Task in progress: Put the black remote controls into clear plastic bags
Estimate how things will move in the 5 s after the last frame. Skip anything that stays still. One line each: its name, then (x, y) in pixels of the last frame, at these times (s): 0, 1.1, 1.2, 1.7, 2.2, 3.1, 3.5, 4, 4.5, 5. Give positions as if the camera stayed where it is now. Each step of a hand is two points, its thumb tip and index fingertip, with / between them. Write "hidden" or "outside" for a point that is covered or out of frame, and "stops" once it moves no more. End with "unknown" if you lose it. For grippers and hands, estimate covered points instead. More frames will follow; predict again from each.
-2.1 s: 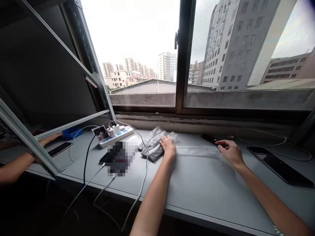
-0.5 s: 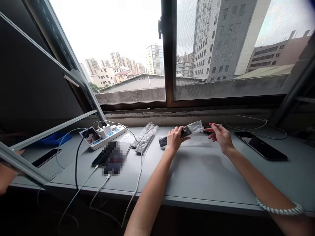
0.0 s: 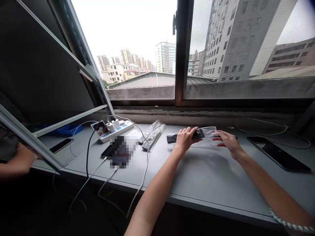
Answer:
black remote control: (185, 136) (193, 137) (190, 135) (188, 131) (202, 128) (235, 133) (227, 131) (218, 131) (215, 134) (213, 133)
clear plastic bag: (192, 136) (200, 138) (197, 136) (194, 132) (194, 129) (196, 138) (195, 140) (183, 137) (183, 134) (184, 138)
left hand: (202, 139)/(196, 128) (207, 141)/(205, 128) (204, 140)/(204, 127) (195, 136)/(198, 126) (194, 134)/(195, 126) (198, 138)/(197, 133) (197, 145)/(198, 142) (188, 135)/(190, 135) (187, 132)/(190, 133) (193, 134)/(192, 136)
right hand: (215, 132)/(211, 133) (213, 135)/(210, 138) (210, 136)/(208, 139) (207, 135)/(205, 135) (219, 126)/(216, 126) (253, 134)/(251, 131) (238, 131)/(238, 127) (218, 135)/(222, 129) (216, 138)/(220, 135) (210, 134)/(208, 127)

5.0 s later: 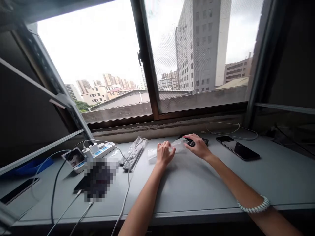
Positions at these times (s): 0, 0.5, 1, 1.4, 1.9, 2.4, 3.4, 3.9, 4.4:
black remote control: (134, 156) (134, 156) (134, 156) (134, 156) (134, 156) (134, 159) (156, 149) (163, 149) (165, 148)
clear plastic bag: (135, 153) (135, 153) (135, 153) (135, 153) (135, 153) (136, 156) (162, 146) (170, 147) (170, 146)
left hand: (173, 146)/(172, 148) (175, 152)/(173, 148) (172, 150)/(173, 147) (170, 146)/(170, 145) (161, 144)/(161, 141) (150, 151)/(142, 145) (168, 144)/(166, 136) (172, 147)/(172, 138) (171, 146)/(171, 138)
right hand: (186, 144)/(183, 138) (184, 155)/(180, 150) (183, 155)/(179, 150) (183, 149)/(179, 144) (183, 151)/(179, 149) (184, 153)/(181, 151) (187, 140)/(184, 135) (182, 141)/(175, 145) (180, 141)/(175, 143)

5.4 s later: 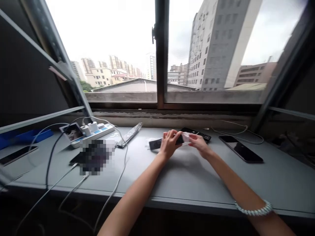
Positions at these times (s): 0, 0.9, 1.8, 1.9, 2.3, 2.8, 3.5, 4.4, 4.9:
black remote control: (166, 142) (164, 138) (193, 134) (201, 133) (199, 131) (192, 135) (188, 136) (191, 143) (189, 145)
clear plastic bag: (169, 141) (169, 138) (177, 137) (174, 139) (169, 143) (166, 144) (160, 142) (163, 143) (163, 143)
left hand: (181, 143)/(182, 133) (175, 142)/(179, 134) (176, 142)/(175, 133) (175, 141)/(174, 132) (179, 149)/(175, 139) (173, 146)/(172, 142) (168, 140)/(169, 137) (142, 139)/(134, 135) (143, 140)/(137, 137)
right hand: (184, 137)/(182, 136) (183, 142)/(182, 141) (212, 125)/(207, 128) (221, 127)/(216, 127) (217, 128)/(215, 126) (192, 136)/(201, 129) (187, 139)/(194, 141) (187, 142)/(187, 141) (190, 141)/(189, 140)

